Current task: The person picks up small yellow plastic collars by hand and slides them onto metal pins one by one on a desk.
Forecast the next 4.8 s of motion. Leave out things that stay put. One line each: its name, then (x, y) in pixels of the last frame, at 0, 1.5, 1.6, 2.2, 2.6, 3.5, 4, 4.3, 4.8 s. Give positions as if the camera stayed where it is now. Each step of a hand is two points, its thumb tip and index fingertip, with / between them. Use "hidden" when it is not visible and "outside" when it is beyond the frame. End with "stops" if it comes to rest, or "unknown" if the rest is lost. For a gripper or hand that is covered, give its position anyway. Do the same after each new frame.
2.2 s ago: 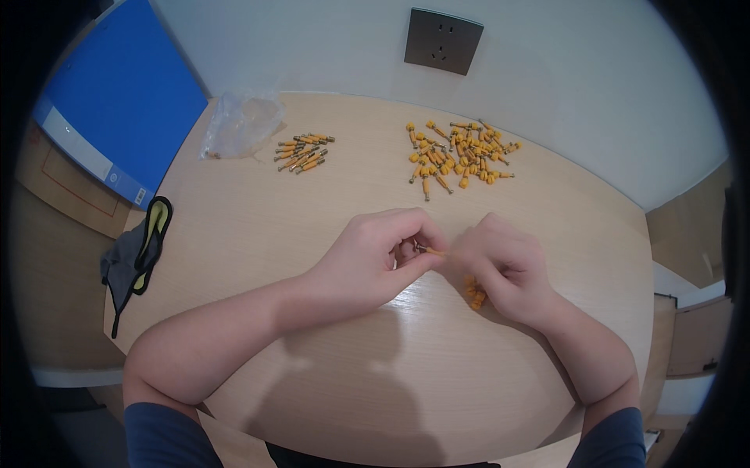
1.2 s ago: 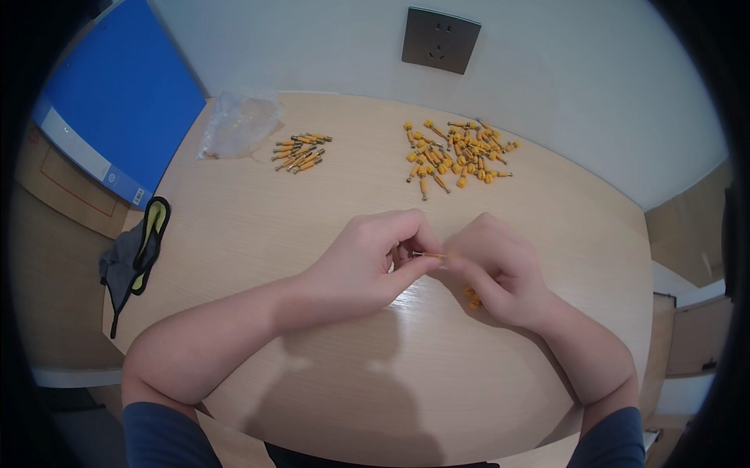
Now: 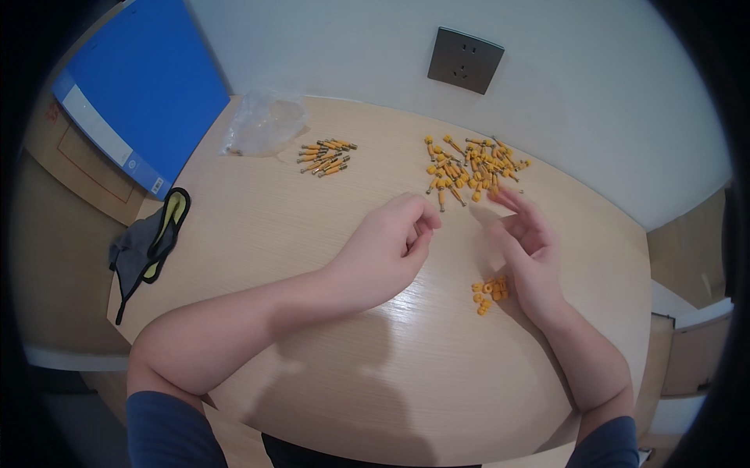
metal pin with yellow sleeve: hidden (427, 215) (431, 212) (452, 254) (450, 255) (450, 257) (454, 264) stops
left hand: (429, 240)/(433, 230) (425, 222)/(428, 208) (431, 220)/(435, 208) (447, 266)/(455, 266) (444, 261)/(450, 264) (436, 266)/(441, 265) (439, 267)/(443, 268) (437, 268)/(442, 267) (441, 270)/(447, 271)
right hand: (490, 228)/(488, 211) (466, 269)/(458, 261) (468, 255)/(462, 249) (468, 260)/(469, 252) (466, 261)/(465, 252) (464, 265)/(465, 255) (466, 268)/(474, 263) (464, 264)/(471, 265) (458, 273)/(465, 265)

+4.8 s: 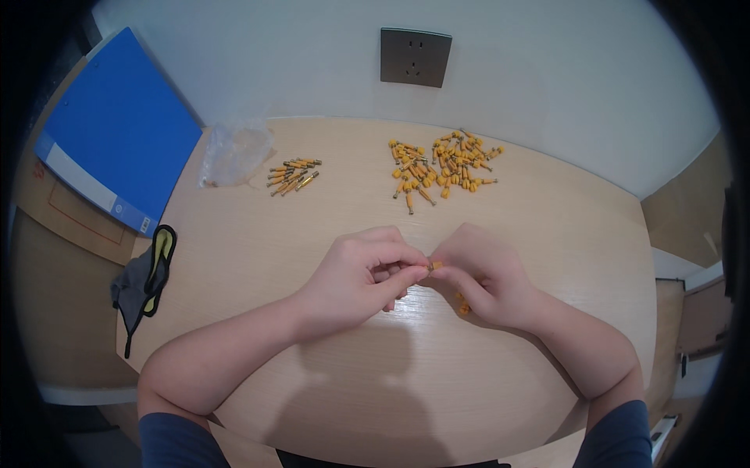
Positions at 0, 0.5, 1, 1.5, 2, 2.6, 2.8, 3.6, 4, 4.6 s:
metal pin with yellow sleeve: (430, 267) (437, 234) hidden hidden hidden hidden hidden hidden hidden hidden
small yellow plastic collar: (438, 266) (453, 224) hidden hidden hidden hidden hidden hidden hidden hidden
metal pin with yellow sleeve and collar: hidden (400, 145) (400, 145) (400, 145) (400, 145) (365, 189) (384, 192) (398, 191) stops
left hand: (418, 274)/(424, 274) (403, 243)/(411, 235) (345, 200)/(348, 190) (324, 211)/(328, 200) (310, 218)/(321, 193) (327, 212)/(338, 184) (348, 224)/(360, 199) (350, 228)/(365, 202) (350, 227)/(364, 202) (348, 233)/(360, 207)
right hand: (434, 275)/(440, 266) (455, 234)/(449, 226) (461, 227)/(454, 209) (464, 269)/(466, 261) (460, 272)/(460, 265) (458, 281)/(453, 271) (456, 280)/(452, 270) (460, 279)/(458, 271) (469, 321)/(460, 300) (435, 298)/(449, 283)

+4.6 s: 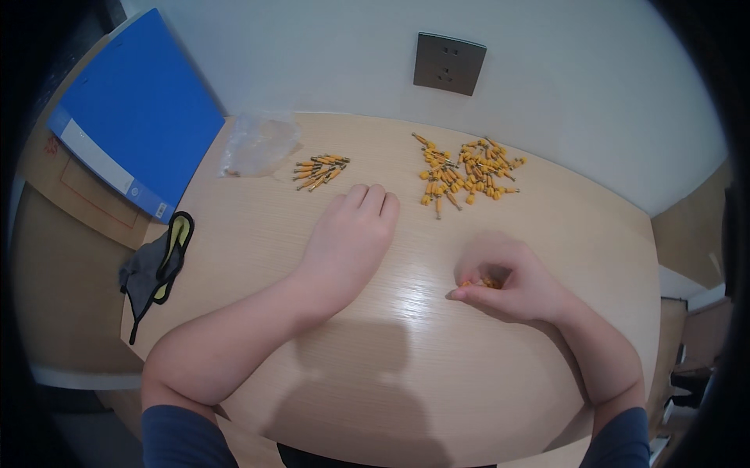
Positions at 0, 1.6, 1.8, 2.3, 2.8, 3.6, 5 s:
metal pin with yellow sleeve: hidden (443, 265) (447, 266) (453, 269) (455, 275) (455, 269) (484, 219)
small yellow plastic collar: hidden hidden hidden (460, 268) (461, 268) (463, 266) (498, 216)
left hand: (373, 231)/(387, 206) (434, 265)/(446, 240) (439, 264)/(447, 249) (442, 274)/(445, 273) (446, 278)/(447, 284) (448, 274)/(444, 279) (411, 234)/(416, 234)
right hand: (456, 301)/(471, 286) (462, 266)/(463, 257) (460, 270)/(464, 261) (458, 279)/(467, 268) (460, 284)/(466, 276) (472, 267)/(477, 266) (494, 226)/(488, 209)

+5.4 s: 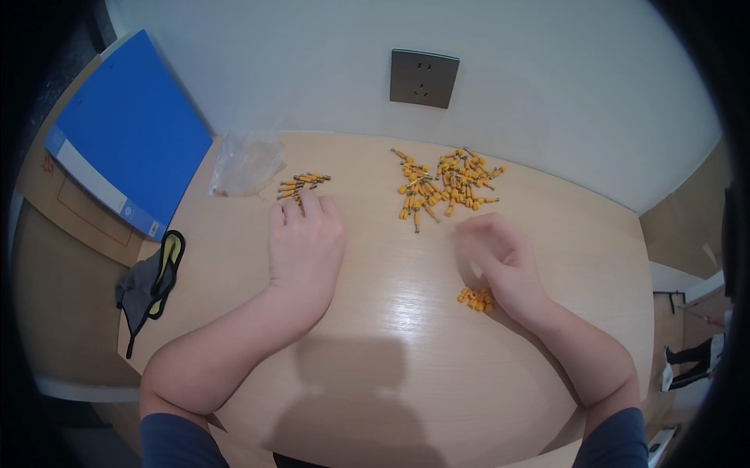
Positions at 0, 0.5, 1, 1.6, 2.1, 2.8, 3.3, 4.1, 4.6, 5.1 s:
metal pin with yellow sleeve: (298, 200) (314, 197) (330, 205) (372, 228) (426, 276) (427, 277) (430, 280) (433, 261) stops
small yellow plastic collar: hidden hidden hidden hidden hidden (444, 280) (437, 287) (439, 260) stops
metal pin with yellow sleeve: (287, 195) (292, 204) (249, 306) stops
left hand: (319, 222)/(319, 215) (320, 233)/(321, 226) (334, 250)/(337, 237) (364, 244)/(356, 242) (416, 278)/(422, 265) (416, 294)/(432, 283) (409, 300)/(424, 290) (418, 271)/(418, 267) stops
right hand: (468, 245)/(460, 229) (471, 311)/(456, 294) (454, 291)/(457, 287) (448, 290)/(454, 288) (453, 270)/(455, 265) (443, 285)/(444, 278) (440, 291)/(433, 283) (450, 258)/(449, 259) (441, 263)/(445, 259) (444, 253)/(450, 264)

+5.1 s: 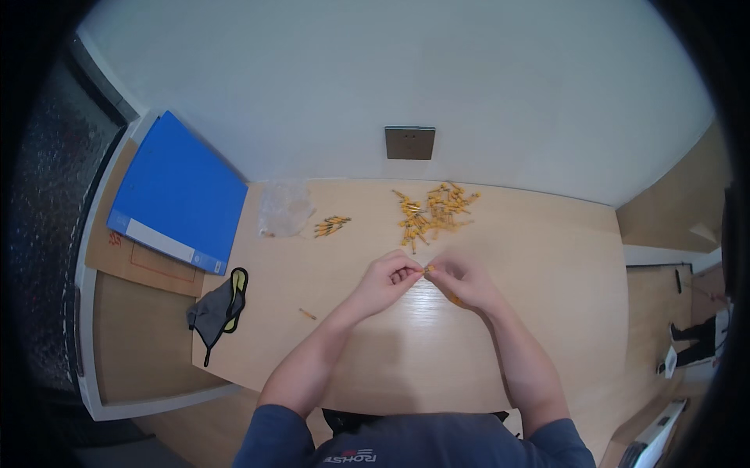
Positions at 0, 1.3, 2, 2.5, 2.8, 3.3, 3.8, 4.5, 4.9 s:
metal pin with yellow sleeve: (307, 314) (307, 314) (360, 304) (401, 295) (398, 265) (412, 272) (418, 270) stops
left hand: (419, 275)/(420, 273) (413, 268)/(415, 259) (312, 317)/(307, 296) (400, 303)/(392, 301) (399, 267)/(397, 270) (411, 274)/(410, 271) stops
right hand: (432, 266)/(438, 272) (440, 257)/(438, 251) (459, 294)/(460, 276) (445, 288)/(450, 284) (440, 280)/(445, 284) (430, 265)/(427, 263) (428, 270)/(426, 266) (430, 268)/(431, 274) (428, 274)/(426, 250)

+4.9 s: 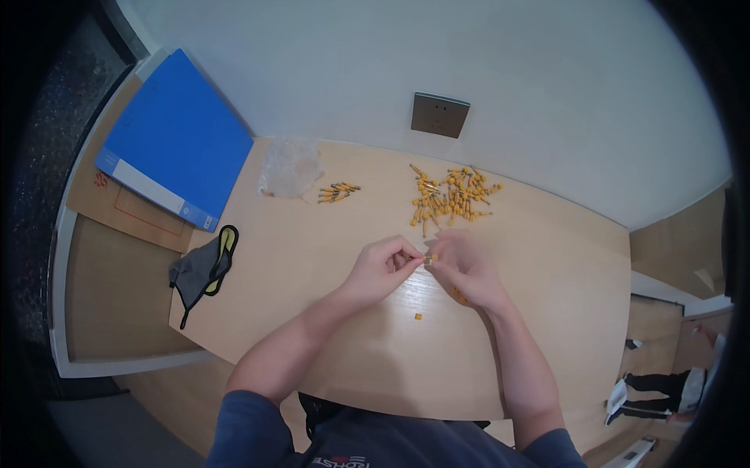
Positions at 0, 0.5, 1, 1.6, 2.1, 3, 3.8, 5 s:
metal pin with yellow sleeve: (427, 260) (423, 260) (425, 259) (424, 263) (439, 248) hidden hidden hidden
small yellow plastic collar: (418, 316) (418, 316) (418, 316) (418, 316) (418, 316) (412, 293) (428, 256) (433, 255)
metal pin with yellow sleeve: hidden hidden (339, 198) (339, 198) (337, 198) (365, 207) (420, 257) (423, 257)
left hand: (419, 262)/(417, 262) (419, 263)/(417, 262) (417, 263)/(415, 262) (417, 266)/(416, 265) (334, 200)/(331, 195) (362, 213)/(358, 210) (412, 258)/(411, 256) (414, 260)/(410, 259)
right hand: (435, 263)/(437, 237) (437, 260)/(438, 259) (438, 255)/(439, 260) (431, 264)/(432, 266) (450, 246)/(447, 237) (419, 298)/(423, 289) (431, 264)/(432, 258) (441, 250)/(438, 239)

